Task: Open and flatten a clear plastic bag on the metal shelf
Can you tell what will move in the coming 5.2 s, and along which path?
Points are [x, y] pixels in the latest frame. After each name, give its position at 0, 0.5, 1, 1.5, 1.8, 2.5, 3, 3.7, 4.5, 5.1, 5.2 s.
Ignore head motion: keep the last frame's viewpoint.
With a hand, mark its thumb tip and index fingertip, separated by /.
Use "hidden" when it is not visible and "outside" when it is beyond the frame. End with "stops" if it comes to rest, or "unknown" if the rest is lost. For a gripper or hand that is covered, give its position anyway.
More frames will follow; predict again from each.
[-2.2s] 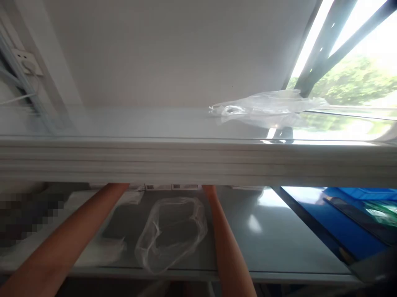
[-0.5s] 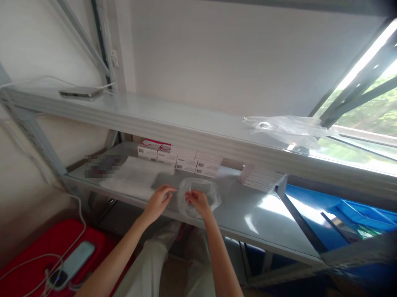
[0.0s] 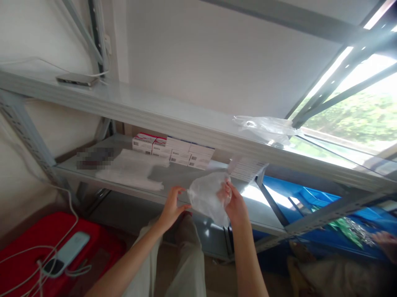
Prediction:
clear plastic bag: [209, 196] [215, 208] [213, 211] [203, 202] [198, 201] [204, 184] [204, 184] [201, 184] [201, 190] [202, 194] [202, 194]
left hand: [190, 204]/[185, 191] [192, 211]/[192, 203] [189, 201]/[187, 202] [177, 177]/[175, 178] [178, 172]/[177, 173] [184, 171]/[182, 170] [195, 181]/[190, 185] [192, 192]/[190, 192] [182, 194]/[180, 190] [187, 199]/[182, 195] [187, 200]/[182, 195]
right hand: [228, 183]/[227, 183] [233, 189]/[233, 186] [237, 191]/[236, 189] [244, 197]/[244, 188] [238, 192]/[237, 192] [228, 188]/[229, 184] [203, 190]/[203, 186] [205, 194]/[206, 191] [230, 199]/[231, 200] [234, 206]/[234, 206] [234, 207]/[234, 207]

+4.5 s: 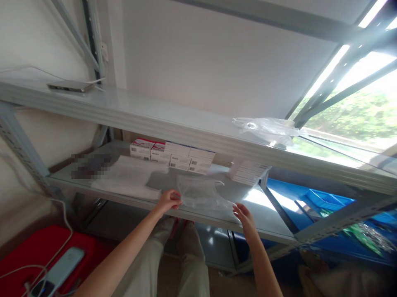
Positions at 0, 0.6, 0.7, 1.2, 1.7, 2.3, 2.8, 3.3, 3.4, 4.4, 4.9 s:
clear plastic bag: [203, 196] [204, 200] [204, 201] [202, 202] [194, 205] [191, 207] [190, 210] [195, 210] [196, 210] [193, 211] [190, 200]
left hand: [182, 202]/[180, 198] [188, 208]/[183, 204] [188, 209]/[183, 203] [184, 214]/[178, 210] [181, 214]/[176, 217] [173, 211]/[171, 217] [166, 209]/[167, 213] [174, 204]/[174, 201] [180, 201]/[180, 203] [172, 202]/[172, 207] [175, 202]/[171, 201]
right hand: [234, 206]/[235, 207] [238, 214]/[238, 213] [238, 214]/[238, 214] [215, 190]/[214, 184] [177, 182]/[179, 182] [177, 179]/[178, 180] [181, 177]/[181, 179] [180, 179]/[180, 181] [181, 180]/[181, 183] [181, 180]/[180, 182] [179, 173]/[179, 167]

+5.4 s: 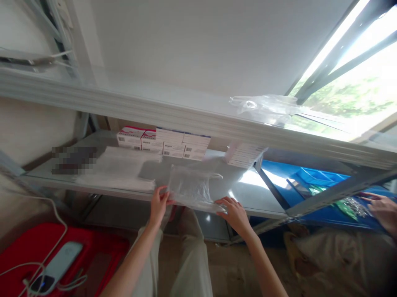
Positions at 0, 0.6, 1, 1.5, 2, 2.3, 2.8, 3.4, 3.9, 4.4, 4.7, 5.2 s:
clear plastic bag: [192, 187] [195, 181] stops
left hand: [170, 190]/[167, 187] [171, 185]/[177, 183] [177, 187]/[180, 183] [189, 184]/[184, 171] [190, 175]/[183, 166] [190, 176]/[183, 167] [191, 176]/[182, 166] [186, 173]/[187, 166] [188, 173]/[187, 162] [191, 189]/[189, 174] [193, 190]/[194, 175] [189, 197]/[185, 182]
right hand: [220, 210]/[217, 204] [227, 196]/[226, 198] [228, 202]/[226, 199] [234, 198]/[231, 188] [210, 195]/[211, 185] [207, 182]/[209, 172] [207, 171]/[208, 166] [197, 171]/[197, 163] [203, 183]/[205, 176] [213, 186]/[216, 178] [212, 180]/[213, 170] [180, 172]/[176, 165]

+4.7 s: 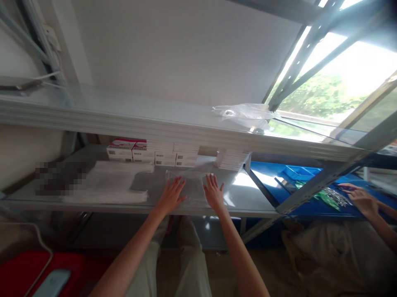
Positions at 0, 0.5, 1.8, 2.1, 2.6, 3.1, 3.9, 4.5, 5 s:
left hand: [186, 197]/[185, 182] [182, 205]/[178, 190] [180, 182]/[174, 173] [178, 180]/[175, 170] [185, 194]/[190, 186] [186, 211]/[191, 197] [166, 205]/[166, 216] [168, 191]/[167, 193] [168, 194]/[169, 194]
right hand: [203, 185]/[204, 175] [172, 181]/[169, 174] [203, 182]/[205, 174] [207, 198]/[207, 188] [210, 197]/[211, 184] [203, 208]/[203, 193] [172, 189]/[169, 180] [173, 187]/[171, 176] [171, 176]/[172, 176]

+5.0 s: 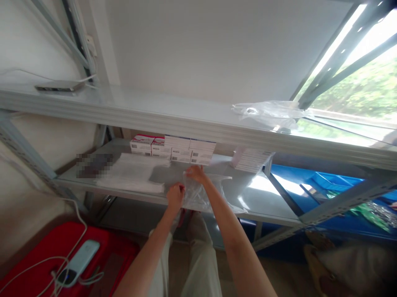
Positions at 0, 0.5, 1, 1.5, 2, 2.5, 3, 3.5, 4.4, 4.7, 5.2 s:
clear plastic bag: [205, 192] [202, 196] [201, 200] [202, 200] [202, 200] [202, 202] [201, 201] [202, 202] stops
left hand: [183, 188]/[184, 189] [184, 182]/[185, 184] [180, 184]/[183, 185] [183, 186]/[184, 188] [185, 189]/[184, 191] [182, 186]/[184, 190] [183, 188]/[184, 191] [182, 187]/[184, 190] [186, 184]/[186, 188] [185, 183]/[186, 188] [181, 196]/[180, 198]

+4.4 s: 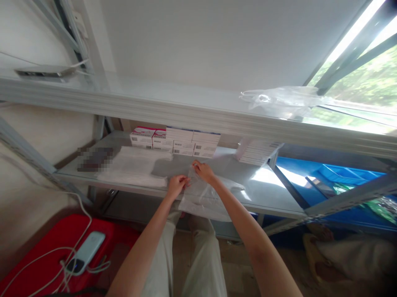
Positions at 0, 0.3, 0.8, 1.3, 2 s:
clear plastic bag: [205, 196] [205, 196] [205, 198] [206, 196] [146, 165]
left hand: [189, 178]/[189, 182] [188, 177]/[190, 181] [184, 190]/[184, 192] [186, 202]/[185, 198] [120, 179]/[127, 178]
right hand: [195, 166]/[193, 165] [195, 167]/[193, 166] [196, 165]/[194, 164] [196, 164]/[194, 163] [132, 138]/[133, 137]

